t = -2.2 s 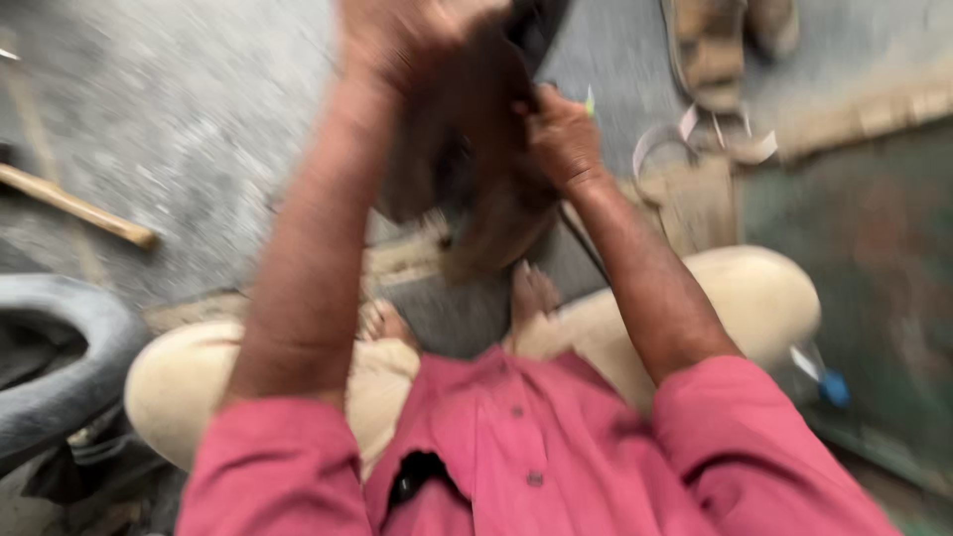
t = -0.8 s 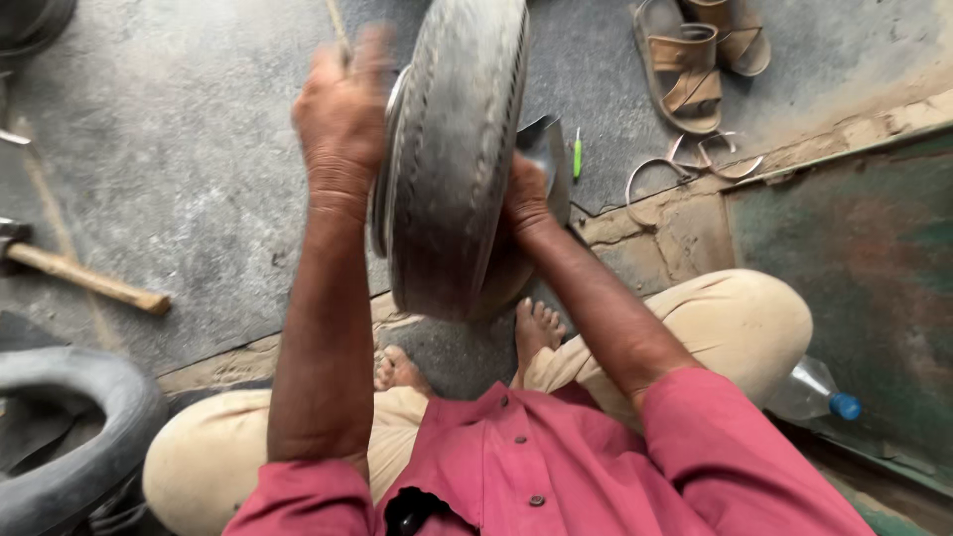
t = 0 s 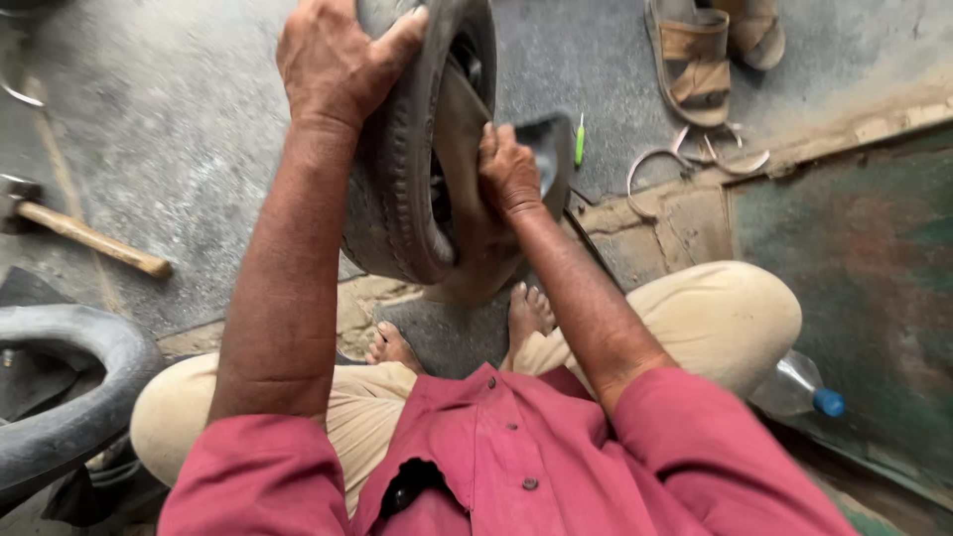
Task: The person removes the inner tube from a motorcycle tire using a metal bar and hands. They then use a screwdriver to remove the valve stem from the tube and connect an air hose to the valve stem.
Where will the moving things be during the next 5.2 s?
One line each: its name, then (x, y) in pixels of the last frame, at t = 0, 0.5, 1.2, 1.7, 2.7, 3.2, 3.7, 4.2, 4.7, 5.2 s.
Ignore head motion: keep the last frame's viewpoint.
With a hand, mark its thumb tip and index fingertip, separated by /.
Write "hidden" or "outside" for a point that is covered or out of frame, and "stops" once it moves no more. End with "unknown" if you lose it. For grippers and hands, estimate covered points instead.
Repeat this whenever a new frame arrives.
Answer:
tire on metal rim: (417, 134) (371, 180) (388, 161) (421, 161) (423, 166) (418, 147) (444, 180) (452, 197) stops
gray-black inner tube: hidden (387, 160) (387, 160) (387, 160) (387, 160) (387, 160) (387, 160) (383, 219) (387, 222) (357, 246)
brown rubber liner strip: (488, 201) (377, 195) (391, 245) (421, 278) (393, 245) (540, 292) stops
left hand: (423, 19)/outside (229, 170)/(244, 177) (404, 236)/(378, 223) (433, 235)/(425, 215) (356, 254)/(356, 245) (359, 201)/(294, 213) (467, 275)/(464, 294) (448, 257)/(445, 260) (378, 191)/(325, 183) (374, 183)/(318, 162)
right hand: (487, 124)/(496, 137) (366, 173)/(411, 146) (371, 207)/(379, 185) (390, 248)/(398, 235) (513, 195)/(566, 181) (502, 163)/(560, 126) (413, 101)/(435, 75) (447, 146)/(456, 151) (443, 136)/(464, 142) (448, 187)/(449, 183)

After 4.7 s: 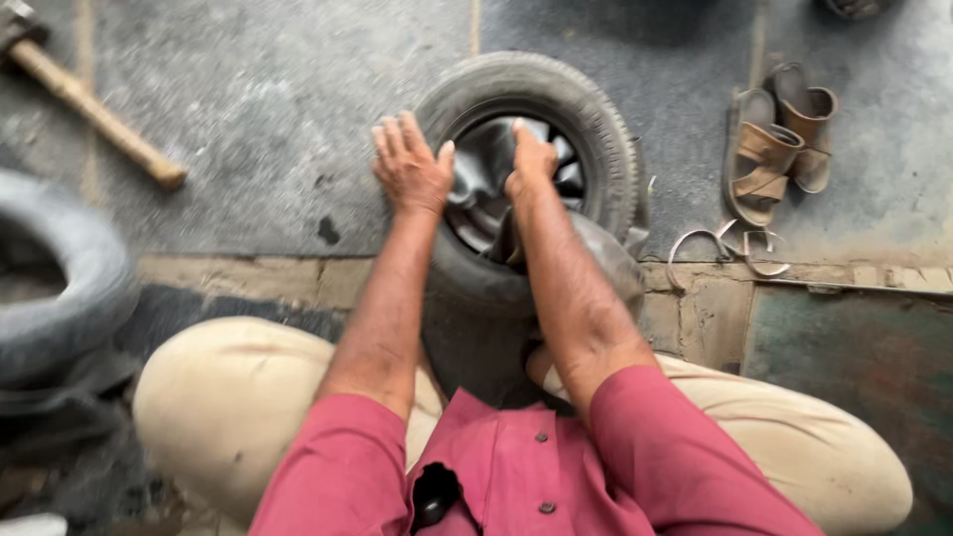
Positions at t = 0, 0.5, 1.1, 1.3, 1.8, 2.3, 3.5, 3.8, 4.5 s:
tire on metal rim: (517, 182) (514, 179) (507, 181) (507, 182) (496, 187) (487, 185) (485, 178) (486, 176) (485, 186)
gray-black inner tube: (491, 171) (507, 173) (555, 307) (571, 300) (540, 224) (486, 197) (442, 176) (444, 166) (516, 213)
left hand: (450, 146)/(403, 116) (442, 138)/(397, 95) (438, 145)/(388, 106) (435, 148)/(378, 112) (419, 202)/(366, 195) (482, 234)/(485, 192) (489, 241)/(488, 194) stops
right hand: (516, 124)/(525, 138) (517, 169)/(514, 167) (552, 325)/(551, 314) (569, 283)/(556, 276) (553, 162)/(520, 180) (507, 167)/(500, 176) (545, 128)/(505, 120) (540, 125)/(505, 115) (554, 185)/(535, 191)

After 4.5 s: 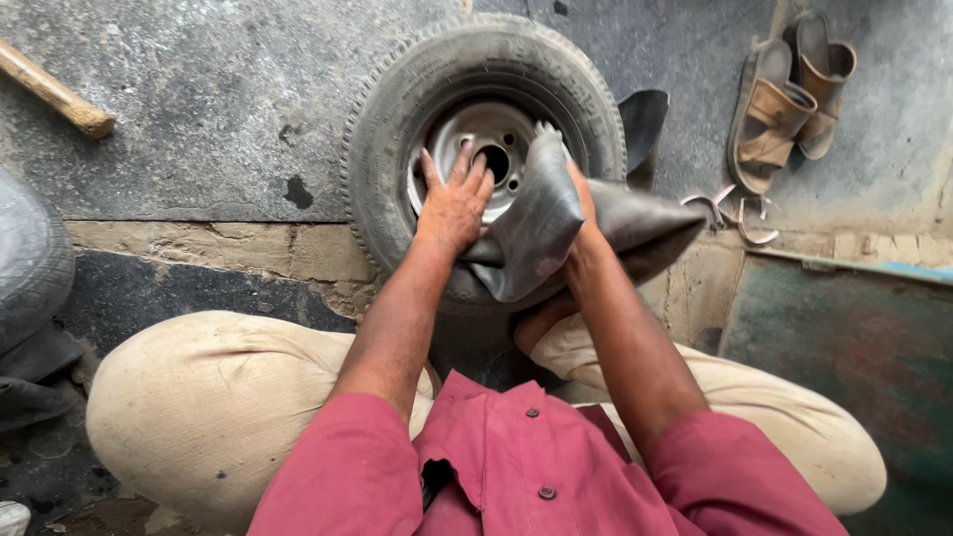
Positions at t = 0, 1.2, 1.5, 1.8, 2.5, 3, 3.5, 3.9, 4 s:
tire on metal rim: (482, 156) (438, 152) (426, 144) (423, 139) (417, 148) (418, 145) (433, 153) stops
gray-black inner tube: (536, 216) (594, 216) (569, 209) (519, 239) (475, 200) (475, 204) (544, 290) (546, 308) (558, 319)
left hand: (485, 225)/(488, 171) (504, 192)/(445, 166) (487, 186)/(442, 161) (463, 176)/(445, 161) (456, 184)/(444, 169) (454, 183)/(444, 167) (503, 196)/(450, 158) (499, 197)/(447, 165) (499, 195)/(447, 165)
right hand: (562, 162)/(539, 166) (617, 190)/(612, 158) (608, 219)/(629, 177) (466, 120)/(513, 99) (455, 99)/(458, 131) (462, 110)/(457, 120) (563, 269)/(550, 259) (574, 311)/(563, 292) (585, 337)/(574, 316)

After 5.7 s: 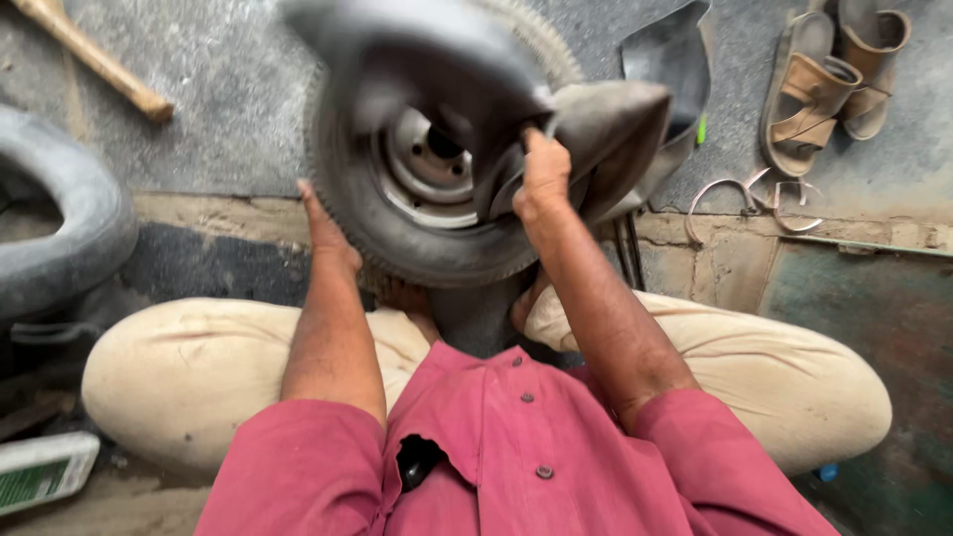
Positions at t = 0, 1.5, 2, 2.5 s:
tire on metal rim: (444, 149) (539, 151) (525, 155) (492, 145)
right hand: (516, 137)/(511, 142) (566, 151)/(659, 55) unknown

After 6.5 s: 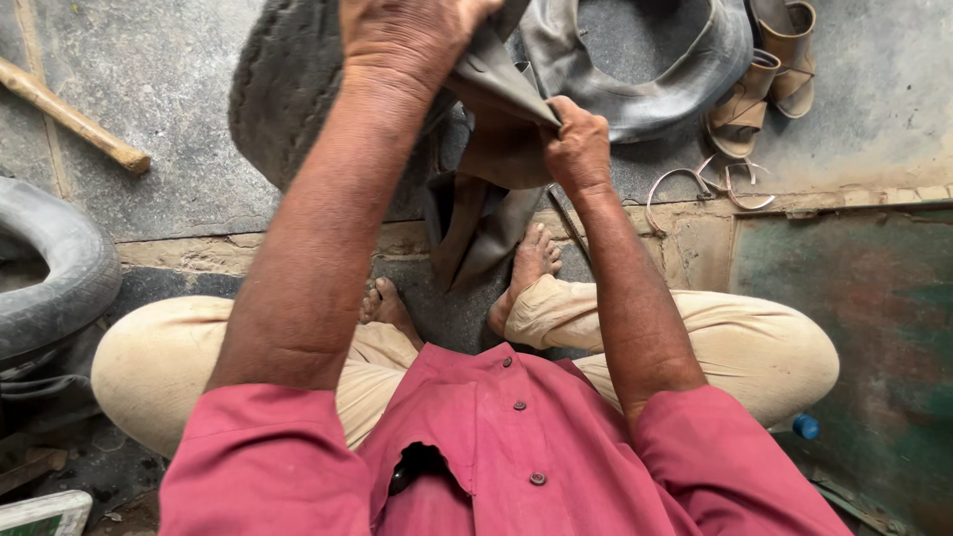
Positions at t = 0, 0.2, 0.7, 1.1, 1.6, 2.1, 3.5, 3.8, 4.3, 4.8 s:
tire on metal rim: hidden (336, 63) (308, 50) (288, 40) (265, 29) (329, 51) stops
gray-black inner tube: (640, 74) (640, 74) (640, 74) (640, 74) (640, 74) (640, 74) hidden (336, 64) (386, 174) (386, 174)
brown rubber liner strip: (499, 141) (501, 137) (517, 230) (467, 112) (458, 201) stops
right hand: (545, 105)/(540, 110) (549, 119)/(544, 132) (571, 249)/(556, 228) (484, 138)/(491, 142) (409, 99)/(406, 120) (457, 70)/(469, 64) unknown

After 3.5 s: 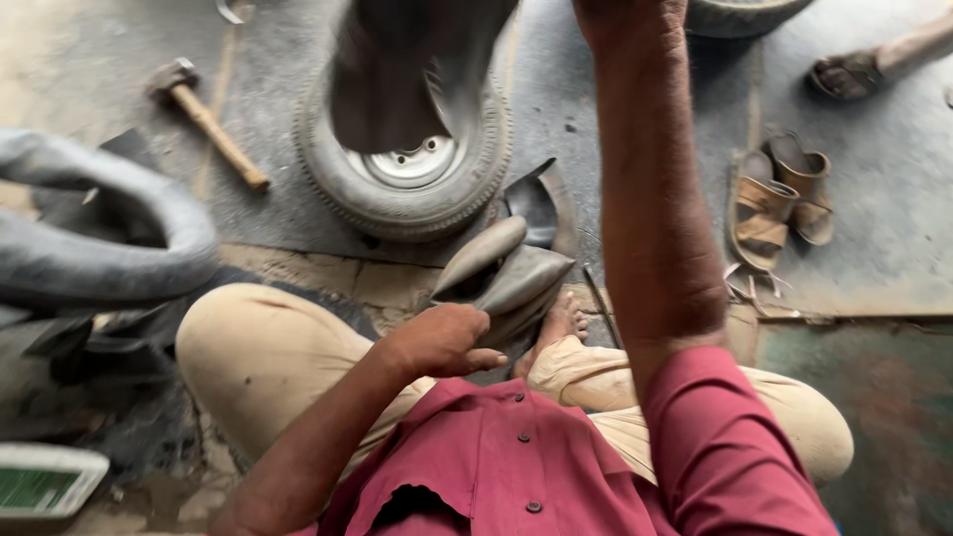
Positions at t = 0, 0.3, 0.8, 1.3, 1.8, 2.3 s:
gray-black inner tube: hidden (426, 156) (441, 241) (441, 241) (378, 203) (368, 210)
left hand: (503, 366)/(470, 346) (448, 415)/(431, 378) (405, 359)/(400, 308) (423, 169)/(406, 196) (418, 233)/(404, 214) (430, 248)/(393, 231)

